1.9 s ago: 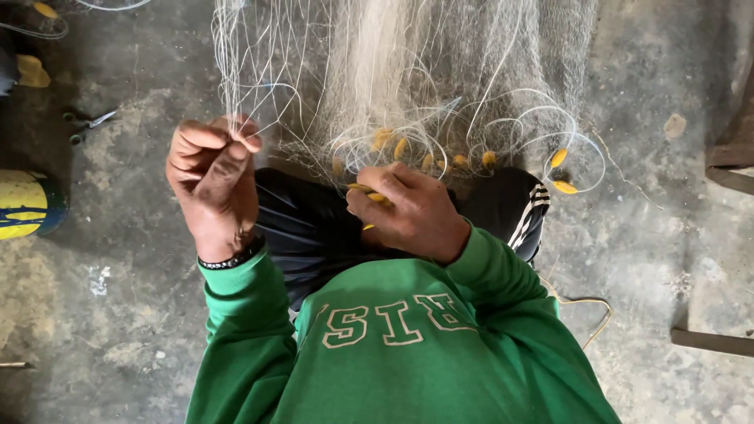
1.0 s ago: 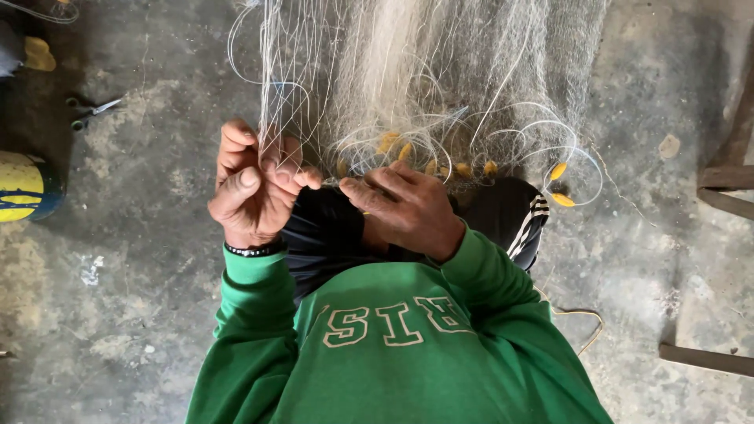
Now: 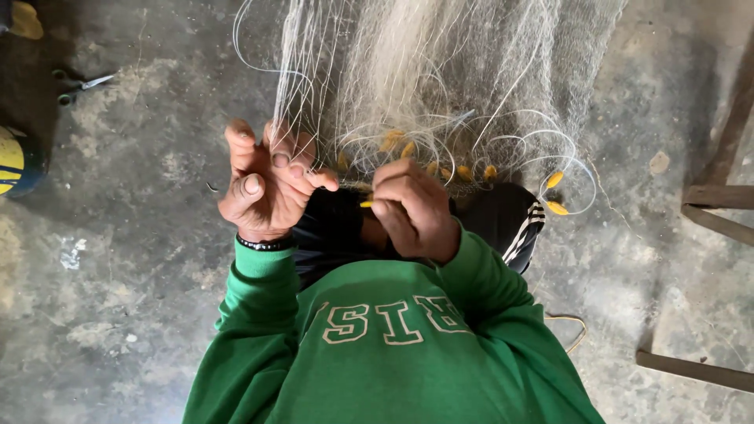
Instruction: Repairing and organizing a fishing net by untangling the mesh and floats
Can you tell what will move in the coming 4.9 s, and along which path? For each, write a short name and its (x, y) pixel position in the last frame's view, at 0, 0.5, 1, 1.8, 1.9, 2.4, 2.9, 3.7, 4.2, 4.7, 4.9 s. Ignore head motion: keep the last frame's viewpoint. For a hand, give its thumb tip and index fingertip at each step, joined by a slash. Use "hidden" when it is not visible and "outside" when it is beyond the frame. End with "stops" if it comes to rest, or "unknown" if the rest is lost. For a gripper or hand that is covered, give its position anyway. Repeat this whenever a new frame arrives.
white fishing net with yellow floats: (422, 82) (436, 84) (448, 82) (442, 88) (443, 89) (442, 93) (445, 93) (454, 86) (460, 87) (467, 93) (464, 97)
yellow netting needle: (370, 204) (363, 182) (352, 212) (402, 298) (396, 300) (364, 315) (354, 314) (388, 163) (390, 175) (393, 202) (388, 242)
left hand: (254, 185)/(243, 140) (281, 188)/(272, 145) (315, 197)/(303, 155) (330, 188)/(301, 180) (334, 185)/(308, 185) (363, 176)/(346, 181) (368, 179)/(359, 175) (361, 179)/(364, 193) (380, 189)/(386, 201) (392, 178)/(394, 185) (382, 176)/(383, 187)
right hand: (379, 207)/(372, 200) (372, 182)/(368, 175) (350, 213)/(351, 203) (399, 286)/(392, 289) (397, 293)/(387, 291) (378, 308)/(356, 307) (380, 311)/(348, 306) (401, 163)/(389, 160) (395, 177)/(395, 172) (387, 234)/(370, 234) (374, 295)/(366, 295)

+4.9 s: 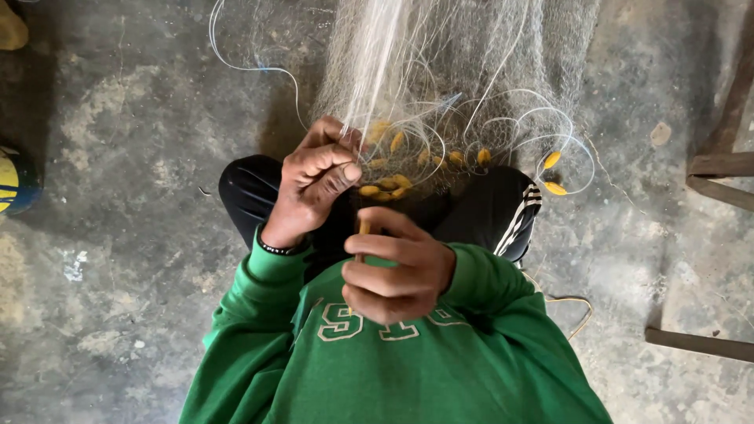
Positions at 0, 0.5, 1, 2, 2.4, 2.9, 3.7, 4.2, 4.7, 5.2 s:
white fishing net with yellow floats: (434, 80) (420, 83) (405, 81) (453, 99) (462, 100) (469, 118) (467, 122) (474, 125) (482, 115) (457, 118)
yellow netting needle: (363, 236) (325, 254) (331, 174) (520, 191) (481, 190) (548, 227) (517, 227) (523, 237) (509, 247) (505, 230)
left hand: (355, 169)/(359, 180) (331, 179)/(309, 165) (306, 204)/(280, 165) (404, 167)/(390, 150) (419, 176)/(417, 147) (391, 159)/(376, 135) (396, 154)/(376, 135) (378, 148)/(361, 142) (479, 164)/(491, 154) (387, 167)/(399, 167)
right hand: (350, 291)/(343, 291) (312, 277)/(301, 273) (340, 176)/(334, 168) (536, 199)/(518, 199) (489, 181)/(477, 177) (550, 217)/(544, 216) (528, 219)/(511, 216) (538, 235)/(519, 230) (520, 244)/(505, 239) (520, 228)/(501, 223)

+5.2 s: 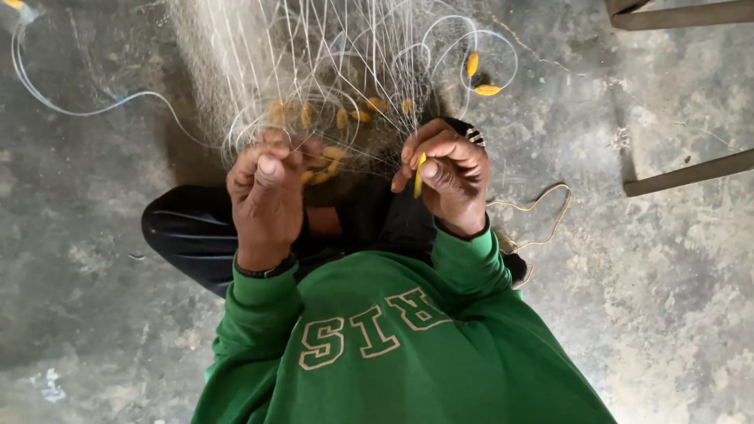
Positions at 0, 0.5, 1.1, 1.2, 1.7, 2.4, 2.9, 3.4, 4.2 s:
white fishing net with yellow floats: (309, 73) (299, 95) (292, 94) (299, 93) (300, 81) (298, 61) (297, 78) (296, 81) (305, 65)
yellow netting needle: (419, 174) (399, 168) (414, 173) (414, 173) (437, 169) (424, 169) (435, 167) (374, 170) (360, 211)
left hand: (267, 162)/(283, 156) (242, 166)/(257, 157) (256, 165)/(271, 159) (258, 163)/(271, 159) (309, 169)/(323, 168) (294, 186)/(289, 166) (293, 194)/(296, 168) (291, 211)/(296, 173) (295, 208)/(303, 163)
right hand: (431, 167)/(415, 167) (412, 156)/(397, 159) (430, 158)/(416, 163) (431, 158)/(416, 161) (453, 159)/(437, 158) (435, 165)/(419, 162) (432, 174)/(430, 154) (394, 162)/(385, 162) (366, 210)/(350, 196)

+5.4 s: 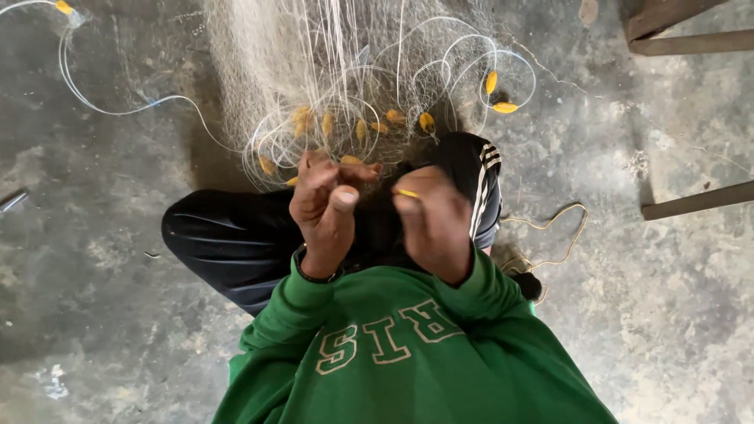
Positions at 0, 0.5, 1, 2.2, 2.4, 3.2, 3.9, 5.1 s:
white fishing net with yellow floats: (332, 77) (325, 83) (334, 90) (338, 89) (335, 90) (348, 80) (341, 83) (334, 81)
yellow netting needle: (409, 194) (413, 258) (403, 164) (417, 194) (404, 162) (582, 212) (393, 176) (524, 290)
left hand: (345, 188)/(339, 166) (343, 166)/(350, 162) (364, 165)/(377, 168) (385, 189)/(346, 141) (383, 192)/(347, 150) (382, 168)/(371, 144) (345, 156)/(360, 165) (327, 142)/(339, 144)
right hand: (406, 195)/(394, 193) (430, 224)/(403, 230) (412, 156)/(412, 153) (417, 203)/(410, 203) (410, 163)/(406, 162) (614, 211)/(576, 215) (412, 180)/(403, 179) (507, 284)/(510, 301)

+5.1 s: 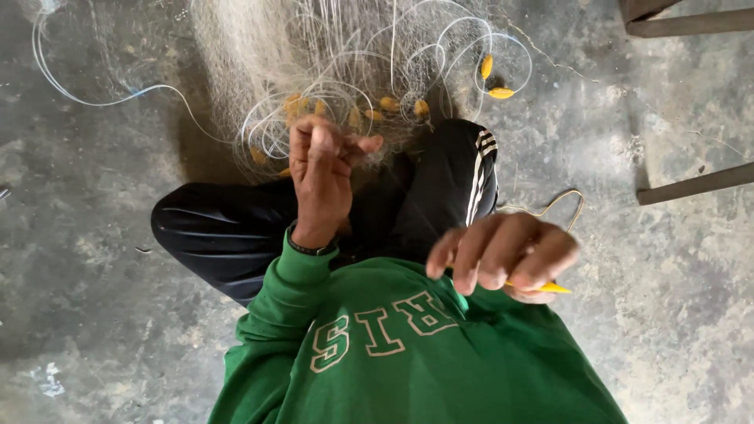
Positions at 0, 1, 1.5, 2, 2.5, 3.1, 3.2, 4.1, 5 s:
white fishing net with yellow floats: (324, 68) (339, 46) (334, 43) (336, 49) (331, 57) (341, 54) (342, 54) (326, 55) (338, 64)
yellow netting needle: (524, 284) (400, 134) (420, 143) (419, 136) (510, 241) (533, 312) (521, 330) (421, 339) (399, 158)
left hand: (318, 134)/(331, 135) (341, 210)/(352, 168) (343, 206)/(356, 167) (341, 205)/(357, 167) (342, 195)/(354, 163) (386, 172)/(368, 184) (392, 168)/(372, 183) (362, 173)/(350, 160) (378, 244)/(370, 174)
right hand: (507, 279)/(511, 296) (415, 139)/(435, 132) (427, 147)/(439, 139) (428, 135)/(445, 137) (523, 208)/(527, 210) (560, 364)/(544, 350) (550, 373)/(534, 367) (429, 333)/(441, 324) (401, 155)/(409, 158)

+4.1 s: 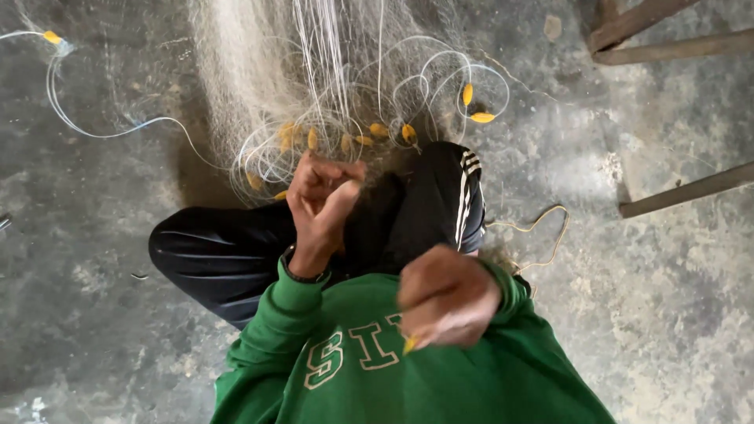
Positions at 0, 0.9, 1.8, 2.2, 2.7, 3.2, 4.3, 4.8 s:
white fishing net with yellow floats: (312, 85) (323, 92) (320, 96) (319, 98) (321, 101) (319, 98) (305, 100) (308, 99)
yellow netting needle: (410, 343) (380, 171) (431, 237) (407, 239) (397, 242) (382, 320) hidden (497, 167)
left hand: (348, 188)/(337, 178) (366, 253)/(357, 190) (305, 188)/(331, 179) (304, 187)/(332, 180) (300, 186)/(333, 178) (358, 171)/(335, 167) (279, 170)/(356, 175) (334, 156)/(342, 169)
right hand: (417, 334)/(429, 328) (382, 168)/(389, 170) (428, 238)/(418, 237) (407, 241)/(397, 239) (397, 244)/(386, 240) (406, 316)/(374, 314) (359, 155)/(330, 142) (535, 162)/(513, 170)

